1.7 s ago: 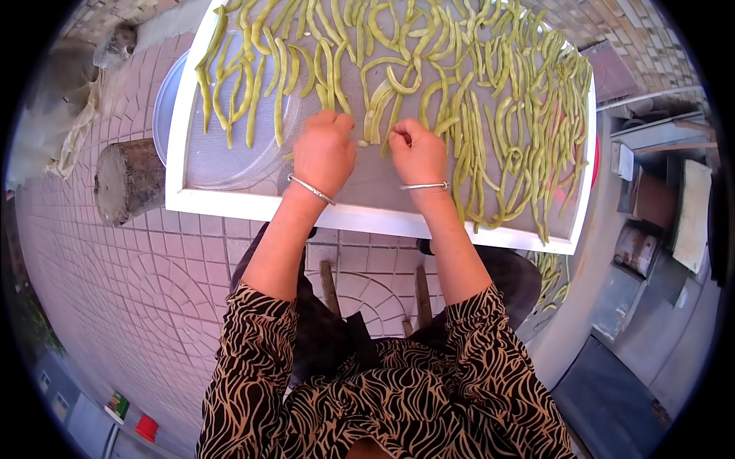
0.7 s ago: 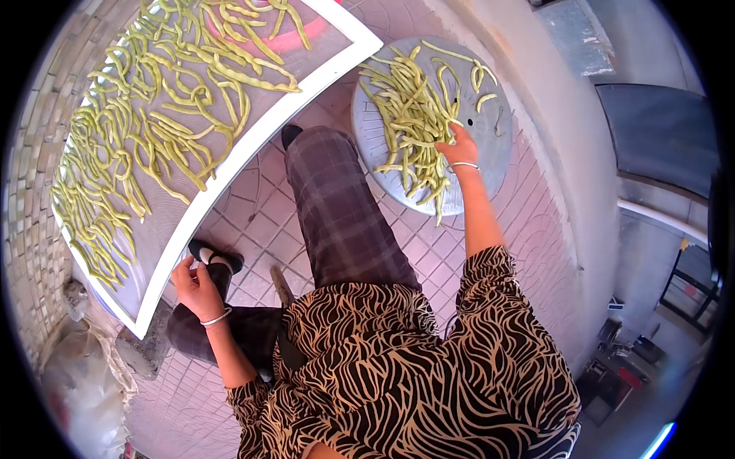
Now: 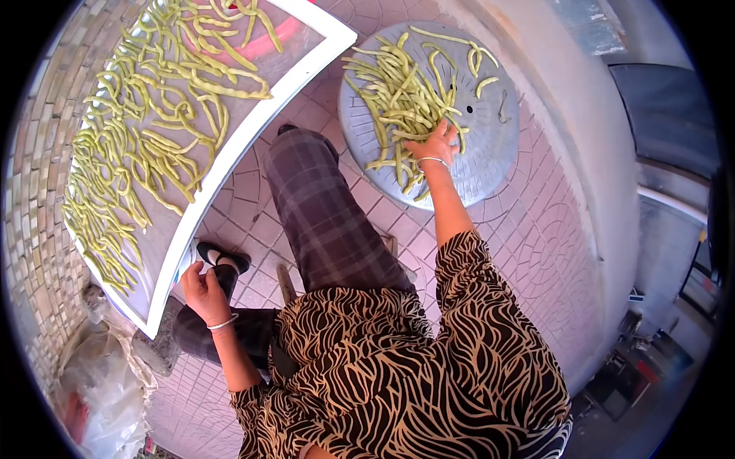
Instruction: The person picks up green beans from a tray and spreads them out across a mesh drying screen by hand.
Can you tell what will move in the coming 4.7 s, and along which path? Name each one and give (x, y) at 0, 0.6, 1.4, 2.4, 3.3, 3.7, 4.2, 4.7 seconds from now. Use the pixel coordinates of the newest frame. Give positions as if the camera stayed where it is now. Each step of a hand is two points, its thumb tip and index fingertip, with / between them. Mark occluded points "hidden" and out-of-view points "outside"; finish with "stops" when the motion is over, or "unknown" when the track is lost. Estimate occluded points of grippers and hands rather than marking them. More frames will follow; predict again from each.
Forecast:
large handful of green beans: (420, 149) (446, 134) (484, 98) (124, 213) (138, 224) (137, 223) hidden hidden
small bunch of green beans: hidden hidden hidden hidden hidden (138, 219) (128, 304) (134, 314)
left hand: (209, 272)/(201, 265) (211, 272)/(203, 265) (210, 274)/(202, 266) (172, 276)/(163, 270) (155, 222)/(145, 229) (153, 224)/(148, 226) (127, 297)/(122, 294) (133, 317)/(132, 317)
right hand: (407, 147)/(447, 119) (451, 130)/(457, 117) (490, 86)/(493, 78) (124, 186)/(126, 174) (151, 203)/(150, 191) (145, 200)/(147, 192) stops

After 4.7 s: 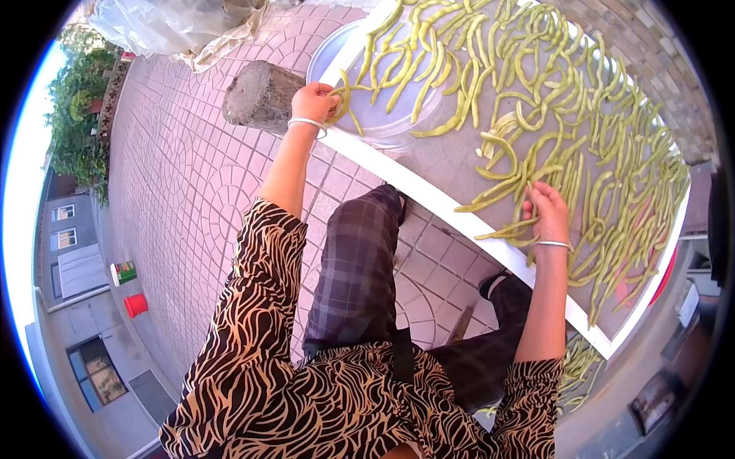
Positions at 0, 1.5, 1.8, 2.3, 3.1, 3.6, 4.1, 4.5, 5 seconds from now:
few green beans: (509, 231) (509, 231) (509, 231) (519, 225) (476, 196) (364, 143) (357, 133) (360, 131) (365, 127)
left hand: (337, 98)/(333, 92) (348, 111)/(348, 107) (348, 119)/(343, 110) (508, 239)/(509, 218) (493, 182)/(486, 173) (376, 128)/(367, 119) (363, 115)/(354, 110) (381, 112)/(377, 105) (494, 194)/(487, 187)
right hand: (534, 188)/(532, 183) (535, 187)/(534, 183) (535, 187)/(534, 184) (546, 179)/(536, 177) (556, 175)/(534, 165) (543, 176)/(529, 170) (543, 177)/(529, 172) (547, 177)/(536, 173) (533, 193)/(535, 193)

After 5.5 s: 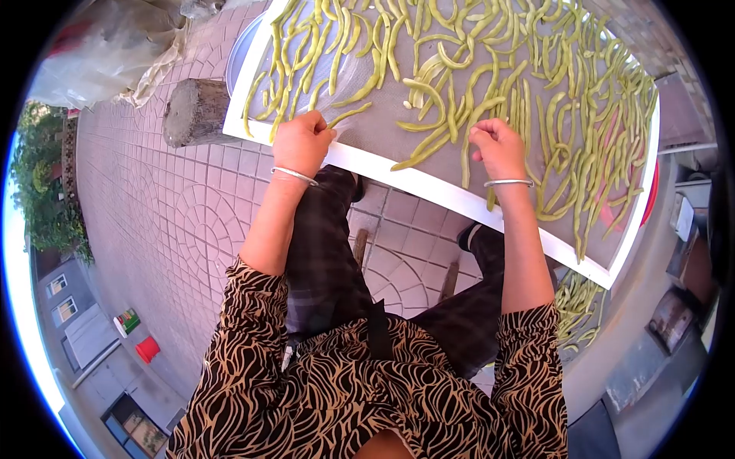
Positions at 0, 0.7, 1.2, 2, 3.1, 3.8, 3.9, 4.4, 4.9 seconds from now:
slender green bean: (348, 114) (346, 77) (356, 73) (361, 76) hidden hidden hidden hidden hidden
curved green bean: (438, 104) (438, 104) (438, 104) (389, 105) (335, 78) (343, 81) stops
short green bean: hidden (431, 138) (431, 138) (431, 138) (431, 138) (431, 138) (431, 138) (438, 102) (380, 107)
left hand: (333, 133)/(322, 134) (335, 97)/(326, 95) (345, 89)/(331, 86) (362, 114)/(358, 110) (322, 109)/(319, 109) (372, 114)/(365, 111) (423, 134)/(410, 127) (414, 122)/(408, 121) (385, 141)/(374, 137)
right hand: (472, 128)/(474, 130) (470, 128)/(472, 130) (472, 128)/(473, 130) (473, 129)/(474, 129) (469, 130)/(470, 131) (478, 130)/(477, 131) (483, 129)/(481, 129) (492, 129)/(490, 131) (470, 151)/(482, 146)

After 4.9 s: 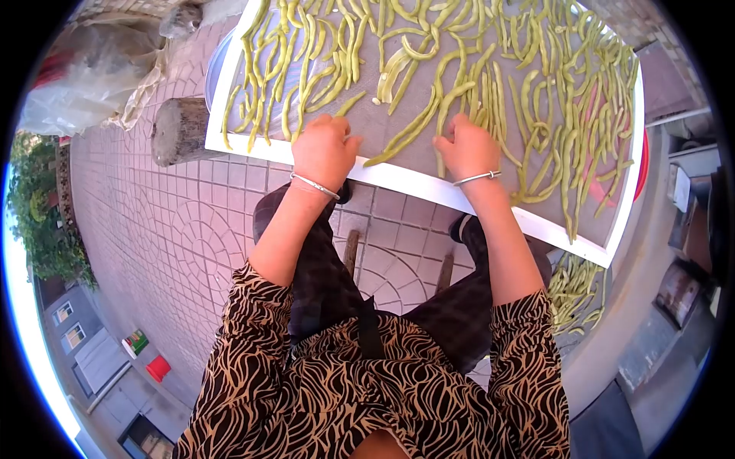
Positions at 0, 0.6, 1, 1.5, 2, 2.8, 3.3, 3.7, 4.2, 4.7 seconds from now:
long green bean: (403, 141) (413, 132) (412, 130) (378, 113) (380, 115) (372, 111) (360, 120) stops
long hooked green bean: (442, 119) (435, 119) (430, 119) (408, 126) (400, 129) (393, 126) stops
bent green bean: hidden hidden hidden hidden hidden (460, 119) (463, 140) (416, 122) (411, 133) (411, 133)
left hand: (354, 139)/(343, 137) (395, 144)/(385, 143) (394, 144)/(389, 139) (349, 130)/(345, 128) (371, 144)/(363, 136) (363, 120)/(356, 117) (345, 157)/(339, 151) (305, 205)/(301, 198) (308, 200)/(307, 198) (311, 201)/(309, 202)
right hand: (442, 139)/(455, 134) (426, 132)/(436, 135) (422, 131)/(430, 132) (401, 146)/(410, 144) (393, 154)/(403, 152) (454, 137)/(464, 134) (466, 156)/(471, 151) (410, 146)/(424, 141) (497, 181)/(505, 177) (452, 148)/(458, 146)

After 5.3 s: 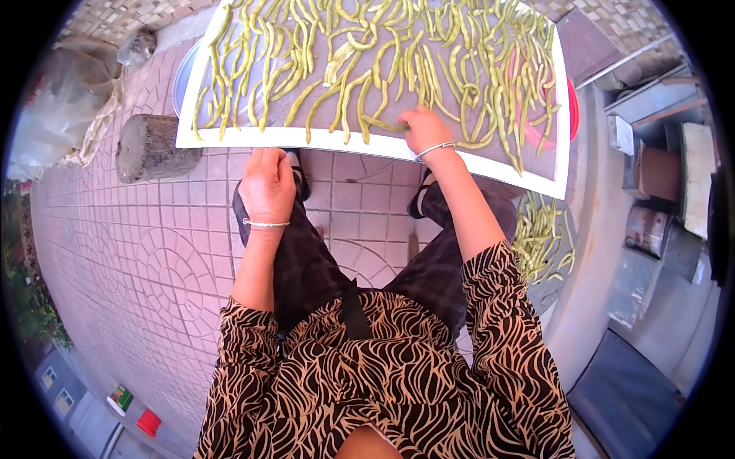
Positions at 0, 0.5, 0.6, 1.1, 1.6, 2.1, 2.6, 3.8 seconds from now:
left hand: (283, 159)/(281, 160) (283, 158)/(282, 160) (285, 159)/(283, 159) (288, 157)/(288, 156) (288, 156)/(285, 155) (294, 155)/(289, 157) stops
right hand: (412, 129)/(404, 124) (409, 114)/(415, 111) (401, 117)/(409, 115) (496, 136)/(498, 133) (541, 256)/(547, 254) (513, 265)/(538, 255) (519, 261)/(532, 256) (541, 262)/(543, 257)

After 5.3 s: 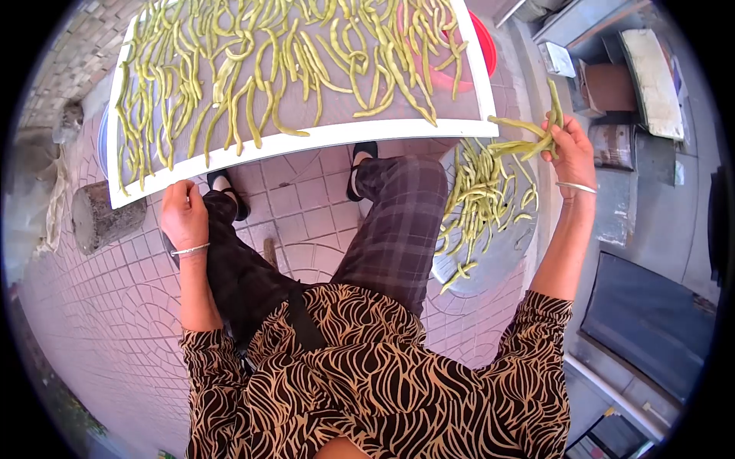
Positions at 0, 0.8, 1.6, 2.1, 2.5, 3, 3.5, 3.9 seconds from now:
handful of several green beans: (535, 138) (320, 110) (333, 116) (333, 119) (326, 120) stops
right hand: (554, 125)/(548, 114) (331, 108)/(330, 107) (351, 95)/(349, 97) (353, 102)/(357, 93) (345, 103)/(350, 92) (342, 62)/(345, 52) (352, 94)/(356, 85) (324, 108)/(327, 98)

